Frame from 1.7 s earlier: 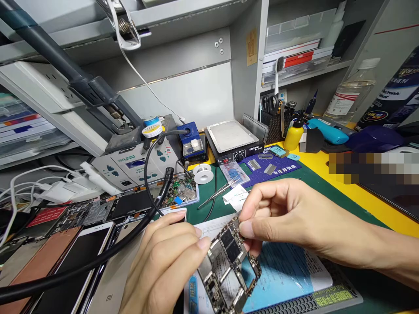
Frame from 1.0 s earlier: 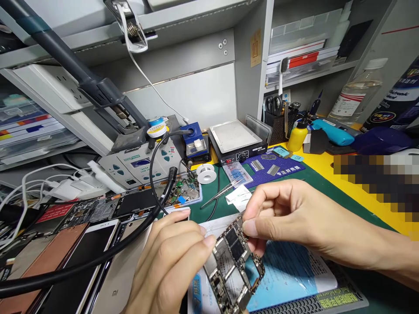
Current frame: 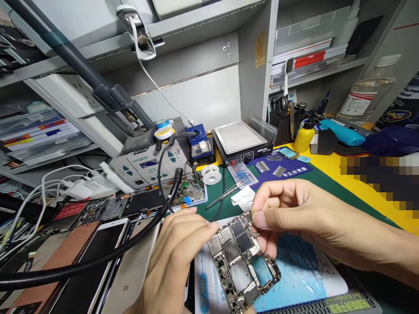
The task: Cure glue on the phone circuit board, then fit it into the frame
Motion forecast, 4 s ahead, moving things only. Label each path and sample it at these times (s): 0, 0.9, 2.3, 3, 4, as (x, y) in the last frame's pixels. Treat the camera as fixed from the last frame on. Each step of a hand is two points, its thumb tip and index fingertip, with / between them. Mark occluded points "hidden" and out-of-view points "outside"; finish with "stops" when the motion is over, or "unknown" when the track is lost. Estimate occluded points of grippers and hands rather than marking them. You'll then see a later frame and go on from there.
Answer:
phone circuit board: (241, 263) (238, 252) (261, 280) stops
left hand: (232, 280)/(216, 227) (232, 271)/(212, 219) (250, 280)/(235, 224) (260, 225)/(265, 215) (246, 220)/(264, 224)
right hand: (253, 228)/(258, 222) (249, 228)/(247, 236) (242, 186)/(252, 201) (255, 226)/(285, 251) (247, 229)/(279, 255)

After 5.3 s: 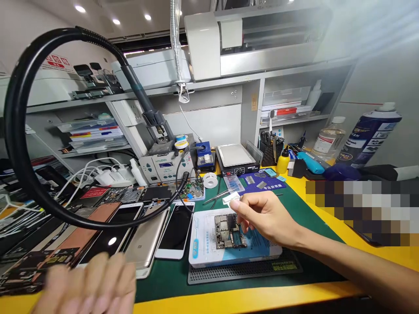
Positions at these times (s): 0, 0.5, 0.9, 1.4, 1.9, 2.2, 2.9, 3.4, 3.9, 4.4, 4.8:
right hand: (230, 202)/(244, 225) (231, 208)/(248, 230) (231, 207)/(249, 231) (230, 212)/(246, 233) (239, 201)/(249, 229) (235, 202)/(248, 228) (231, 205)/(247, 230) (230, 206)/(247, 230) (226, 212)/(240, 230) (231, 208)/(244, 234) (231, 207)/(243, 233)

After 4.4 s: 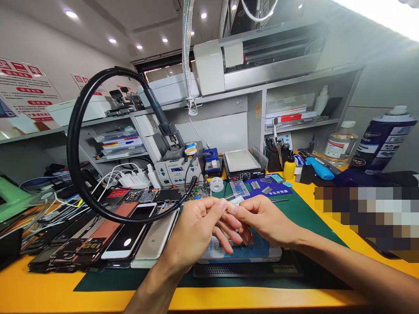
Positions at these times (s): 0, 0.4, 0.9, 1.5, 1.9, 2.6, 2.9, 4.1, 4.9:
left hand: (232, 200)/(238, 221) (235, 206)/(241, 217) (241, 209)/(238, 214) (243, 211)/(238, 216) (246, 210)/(238, 216) (244, 212)/(237, 215) (246, 214)/(237, 216) (202, 210)/(201, 219) (203, 208)/(204, 216)
right hand: (229, 207)/(242, 233) (229, 207)/(242, 232) (229, 210)/(242, 234) (229, 210)/(239, 233) (230, 209)/(242, 235) (229, 211)/(244, 237) (228, 211)/(245, 238) (236, 193)/(237, 208) (266, 195)/(264, 199)

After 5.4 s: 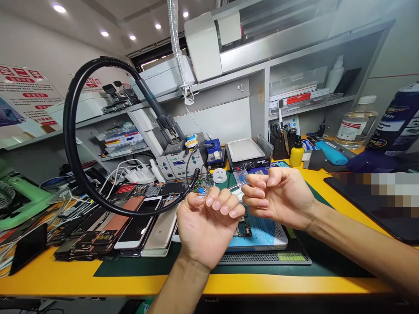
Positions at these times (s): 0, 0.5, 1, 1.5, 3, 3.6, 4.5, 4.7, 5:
phone circuit board: (240, 226) (240, 226) (240, 226) (240, 226) (234, 216) (243, 191) (243, 213) (240, 209) (236, 205)
left hand: (205, 199)/(204, 209) (204, 203)/(197, 226) (209, 198)/(203, 234) (210, 197)/(201, 240) (232, 230)/(235, 200) (245, 206)/(232, 176) (227, 220)/(233, 191) (228, 218)/(231, 193) (225, 215)/(224, 189)
right hand: (272, 183)/(269, 186) (270, 184)/(269, 187) (268, 184)/(269, 188) (267, 185)/(269, 189) (249, 173)/(255, 183) (245, 175)/(229, 186) (238, 196)/(234, 207) (239, 196)/(233, 206) (240, 186)/(232, 202)

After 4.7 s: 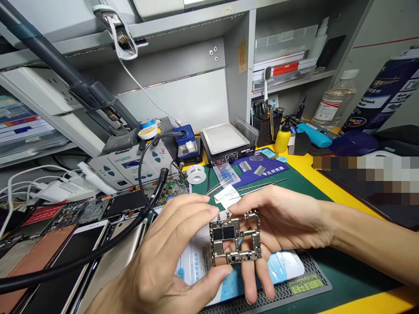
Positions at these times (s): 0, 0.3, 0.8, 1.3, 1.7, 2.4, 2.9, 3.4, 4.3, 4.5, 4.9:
phone circuit board: (235, 237) (227, 231) (222, 227) (214, 216) (214, 215) (217, 231) (217, 232) (217, 231) stops
left hand: (216, 254)/(218, 216) (212, 249)/(207, 214) (208, 241)/(199, 208) (195, 224)/(192, 223) (191, 221)/(189, 224) (202, 245)/(192, 216) (205, 244)/(194, 214) (207, 243)/(194, 214) (212, 244)/(196, 216) (212, 243)/(197, 217) (214, 240)/(199, 220)
right hand: (230, 213)/(226, 244) (230, 196)/(225, 240) (233, 190)/(219, 221) (229, 199)/(219, 196) (231, 206)/(221, 205) (228, 201)/(228, 215) (228, 202)/(226, 213) (225, 199)/(225, 212) (225, 200)/(228, 211) (224, 203)/(225, 207) (223, 206)/(228, 209)

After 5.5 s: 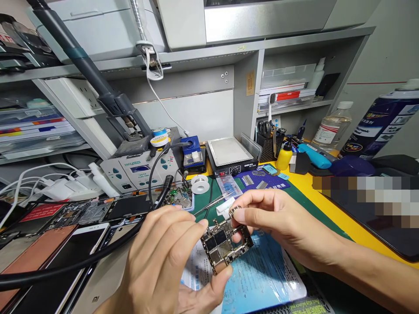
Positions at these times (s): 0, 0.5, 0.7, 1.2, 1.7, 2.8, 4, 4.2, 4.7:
left hand: (219, 253)/(208, 228) (218, 256)/(207, 232) (218, 255)/(208, 231) (218, 258)/(209, 232) (220, 260)/(207, 231) (219, 258)/(209, 232) (227, 269)/(206, 218) (225, 273)/(204, 220) (223, 275)/(206, 227)

